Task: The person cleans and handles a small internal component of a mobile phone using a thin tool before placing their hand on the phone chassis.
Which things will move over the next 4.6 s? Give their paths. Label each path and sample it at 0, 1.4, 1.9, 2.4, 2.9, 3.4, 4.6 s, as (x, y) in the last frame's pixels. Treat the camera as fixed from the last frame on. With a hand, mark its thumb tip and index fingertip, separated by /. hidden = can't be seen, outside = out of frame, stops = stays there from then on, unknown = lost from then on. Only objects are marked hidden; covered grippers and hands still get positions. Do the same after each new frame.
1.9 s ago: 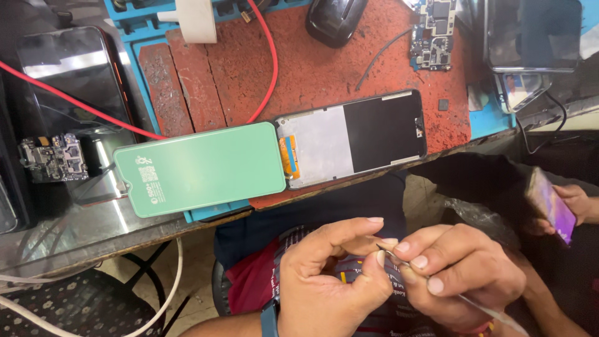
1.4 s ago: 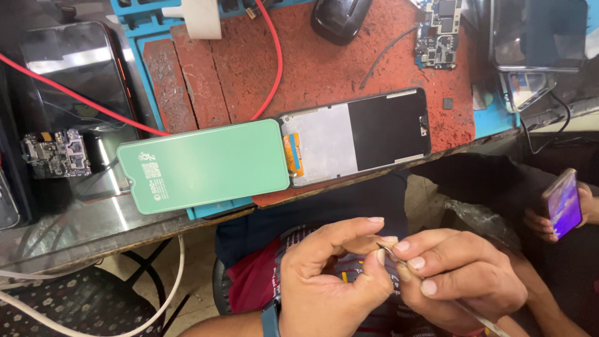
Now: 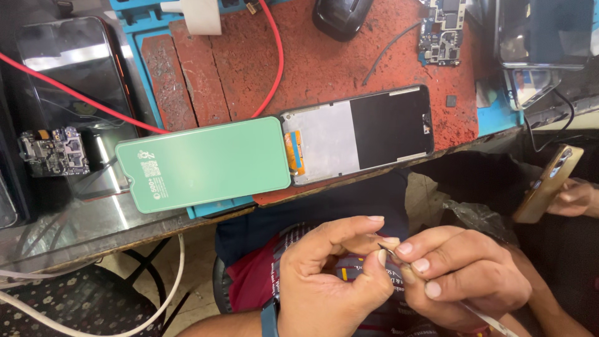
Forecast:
right hand: (400, 282)/(431, 280) (402, 274)/(435, 281) (401, 278)/(435, 283) (405, 271)/(441, 284) (403, 274)/(437, 286) (412, 276)/(443, 289) (405, 275)/(438, 289)

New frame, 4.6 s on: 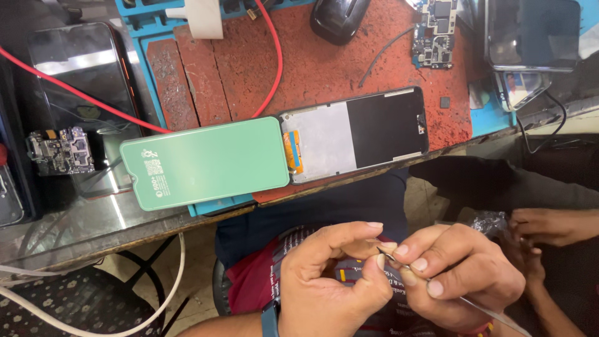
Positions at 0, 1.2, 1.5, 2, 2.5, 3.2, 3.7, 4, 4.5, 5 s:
thin metal blade tool: (460, 298) (462, 291) (459, 299) (460, 299) (455, 303) (461, 304) (431, 275) (424, 249) (482, 215) (502, 213)
tiny dark phone component: (385, 252) (385, 253) (383, 252) (383, 252) (381, 253) (384, 253) (341, 241) (360, 230) (395, 209) (434, 187)
left hand: (383, 263)/(376, 230) (382, 263)/(375, 231) (380, 263)/(374, 229) (381, 264)/(375, 230) (380, 265)/(373, 229) (382, 266)/(374, 226) (330, 250)/(327, 228) (317, 229)/(315, 213) (395, 199)/(394, 181) (419, 194)/(422, 177)
right hand: (402, 272)/(434, 284) (404, 270)/(439, 282) (398, 276)/(435, 284) (401, 284)/(435, 287) (394, 279)/(430, 288) (403, 278)/(439, 289) (385, 246)/(392, 223) (360, 219)/(377, 203) (424, 189)/(442, 182) (441, 189)/(454, 174)

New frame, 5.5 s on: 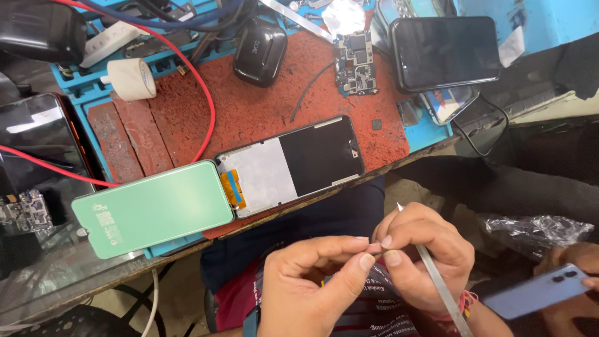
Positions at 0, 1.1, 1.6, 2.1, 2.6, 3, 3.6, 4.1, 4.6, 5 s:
thin metal blade tool: (432, 269) (385, 277) (385, 280) (386, 280) (386, 278) (401, 282) (428, 275) (418, 272) (417, 270) (427, 282)
tiny dark phone component: (376, 252) (367, 250) (364, 250) (363, 248) (364, 247) stops
left hand: (365, 263)/(367, 246) (356, 256)/(356, 242) (354, 258)/(354, 244) (352, 256)/(353, 243) (353, 256)/(354, 241) (354, 255)/(355, 240) (353, 259)/(354, 243) (357, 259)/(356, 242) (357, 258)/(359, 241) (361, 258)/(362, 243)
right hand: (385, 249)/(388, 241) (370, 281)/(398, 290) (371, 276)/(398, 287) (373, 276)/(399, 286) (367, 276)/(393, 284) (377, 268)/(402, 278) (387, 247)/(384, 233) (368, 259)/(372, 248) (367, 255)/(371, 250) (389, 247)/(376, 248)

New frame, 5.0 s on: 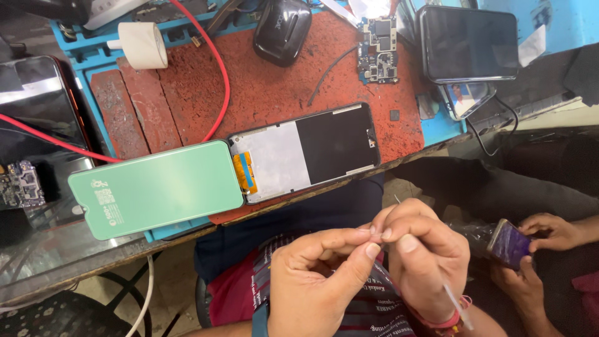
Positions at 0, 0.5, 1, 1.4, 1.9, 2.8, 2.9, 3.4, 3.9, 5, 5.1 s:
thin metal blade tool: (440, 277) (441, 280) (442, 268) (431, 272) (425, 273) (420, 196) (418, 190) (414, 183) (415, 180) (416, 200) (413, 200)
tiny dark phone component: (379, 241) (383, 255) (396, 233) (388, 239) (384, 240) (390, 153) (390, 148) (388, 143) (391, 139) hidden hidden
left hand: (371, 250)/(372, 235) (374, 260)/(373, 244) (368, 240)/(367, 215) (373, 243)/(366, 212) (368, 238)/(366, 219) (360, 241)/(366, 219) (359, 237)/(364, 209) (348, 202)/(359, 149) (362, 153)/(382, 117) stops
right hand: (401, 240)/(387, 241) (387, 261)/(397, 248) (404, 231)/(416, 226) (393, 238)/(404, 231) (387, 241)/(399, 235) (396, 155)/(411, 153) (393, 151)/(408, 148) (391, 149)/(405, 145) (394, 145)/(406, 143) (395, 170)/(399, 147) (396, 169)/(397, 145)

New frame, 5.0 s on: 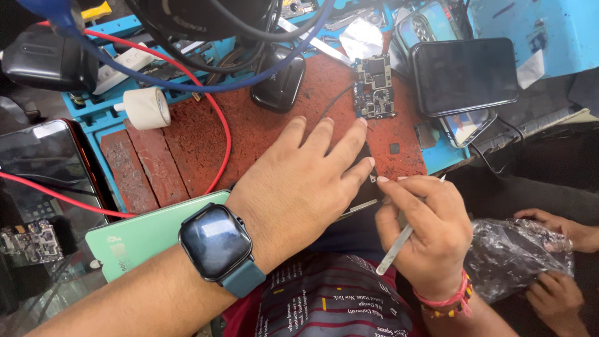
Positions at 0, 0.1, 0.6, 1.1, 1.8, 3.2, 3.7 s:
thin metal blade tool: (407, 231) (404, 230) (397, 227) (445, 246) (437, 241) (408, 222) (408, 221)
right hand: (386, 201)/(385, 180) (387, 199)/(384, 178) (388, 196)/(381, 176) (434, 198)/(427, 181) (413, 206)/(417, 191) (381, 191)/(379, 175) (379, 189)/(377, 174)

